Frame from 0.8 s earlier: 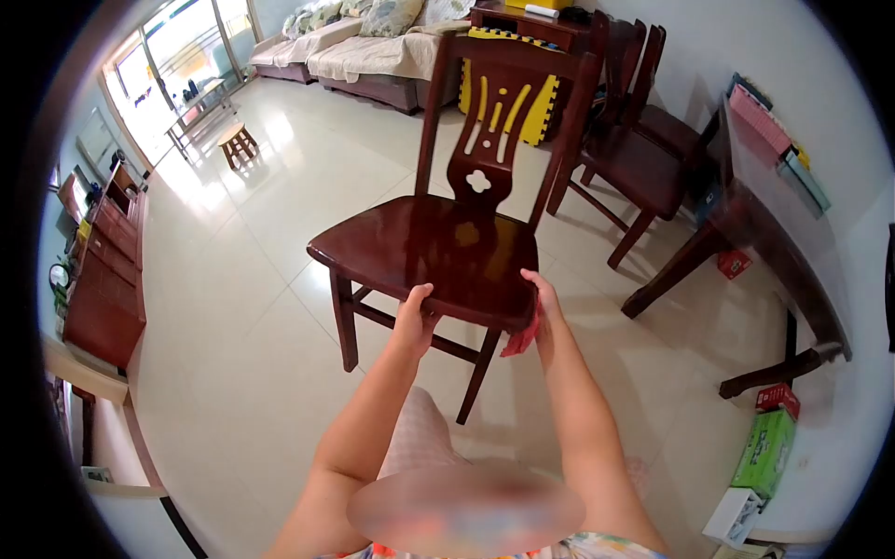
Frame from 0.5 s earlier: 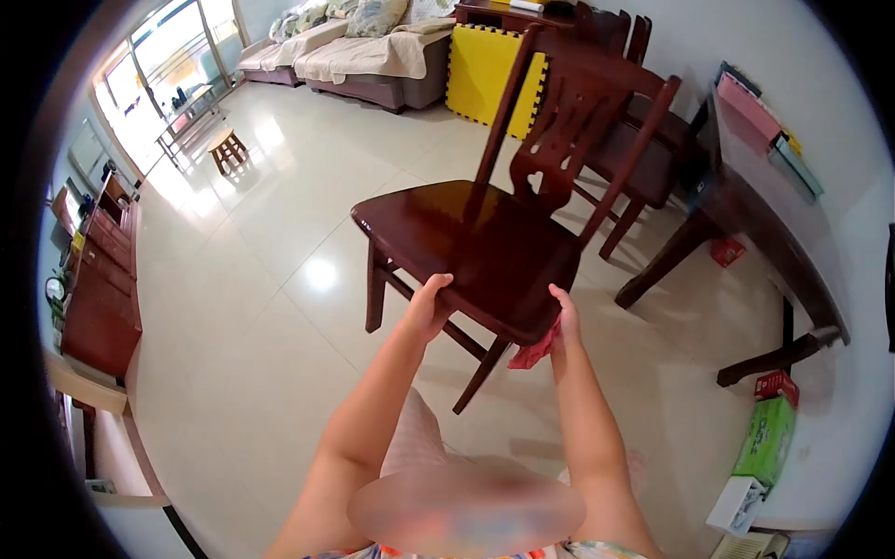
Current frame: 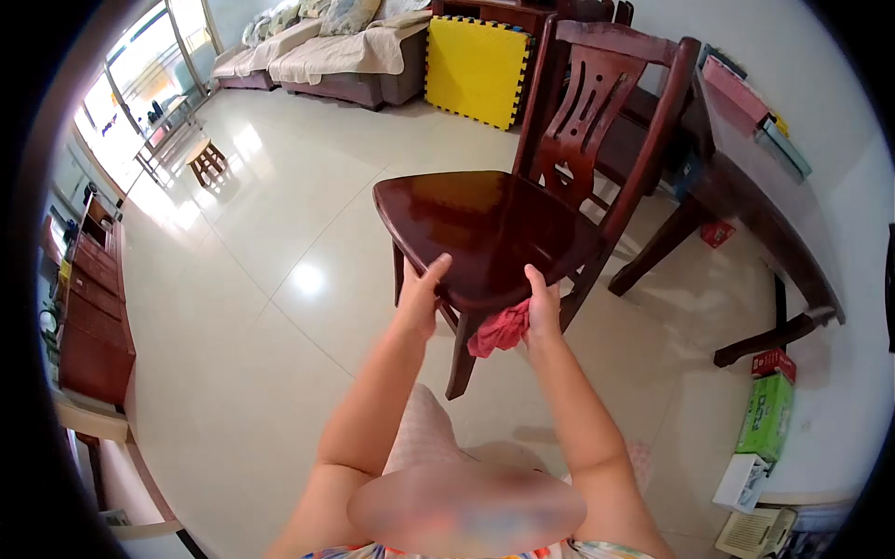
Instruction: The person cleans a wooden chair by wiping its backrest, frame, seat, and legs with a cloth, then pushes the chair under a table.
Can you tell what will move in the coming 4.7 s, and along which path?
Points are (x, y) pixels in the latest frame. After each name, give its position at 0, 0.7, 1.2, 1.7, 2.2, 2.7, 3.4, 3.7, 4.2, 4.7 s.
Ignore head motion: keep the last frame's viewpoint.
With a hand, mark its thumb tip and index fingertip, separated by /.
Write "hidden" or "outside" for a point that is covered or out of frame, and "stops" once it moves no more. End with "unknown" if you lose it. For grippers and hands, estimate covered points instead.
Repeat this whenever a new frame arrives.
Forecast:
dark red wooden chair: (517, 217) (464, 209) (456, 210) (462, 214) (470, 211) (480, 207) (469, 207) stops
red cleaning cloth: (501, 331) (425, 270) (426, 290) (434, 299) (533, 258) (570, 199) (481, 244) (428, 268) (450, 224) (530, 229)
left hand: (441, 256)/(419, 245) (367, 254)/(368, 245) (363, 254)/(367, 248) (402, 275)/(383, 269) (399, 279)/(371, 272) (392, 268)/(376, 265) stops
right hand: (529, 267)/(538, 252) (465, 253)/(460, 255) (418, 327)/(421, 304) (444, 335)/(430, 316) (537, 285)/(533, 271) (549, 212)/(555, 193) (460, 262)/(465, 249) (430, 289)/(425, 275) (465, 249)/(453, 228) (551, 245)/(544, 229)

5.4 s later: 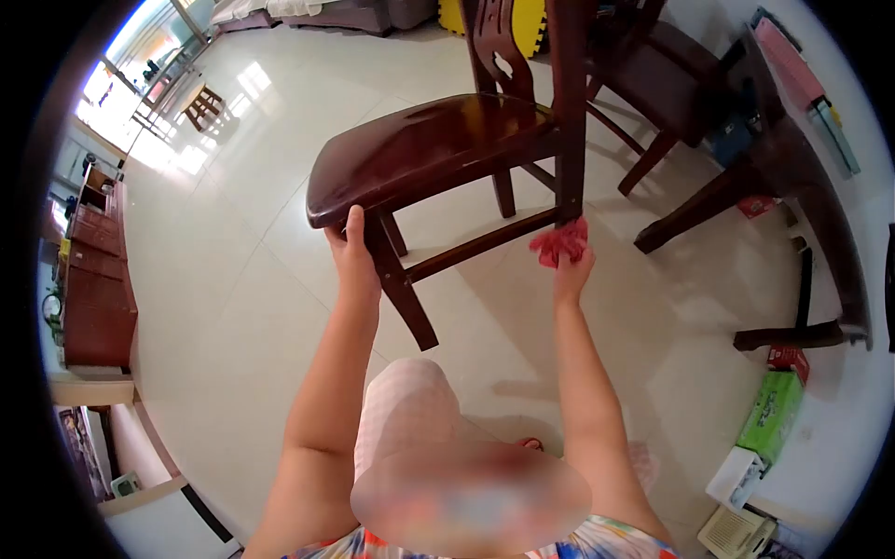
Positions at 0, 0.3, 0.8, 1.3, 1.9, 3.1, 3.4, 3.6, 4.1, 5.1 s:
dark red wooden chair: (468, 140) (467, 141) (458, 131) (468, 137) (591, 218) (782, 419) (832, 440) (833, 456) (843, 438) (874, 327)
red cleaning cloth: (559, 243) (460, 246) (421, 256) (487, 315) (548, 381) stops
left hand: (353, 207)/(340, 196) (356, 202)/(340, 191) (357, 203)/(345, 195) (361, 260)/(359, 264) (371, 286)/(370, 287) (741, 531)/(741, 530) (774, 554)/outside (779, 551)/(769, 557) (800, 502)/(786, 519) (867, 243)/(844, 267)
right hand: (562, 249)/(573, 238) (434, 272)/(432, 253) (386, 279)/(373, 263) (480, 331)/(471, 321) (870, 205)/(821, 216) unknown

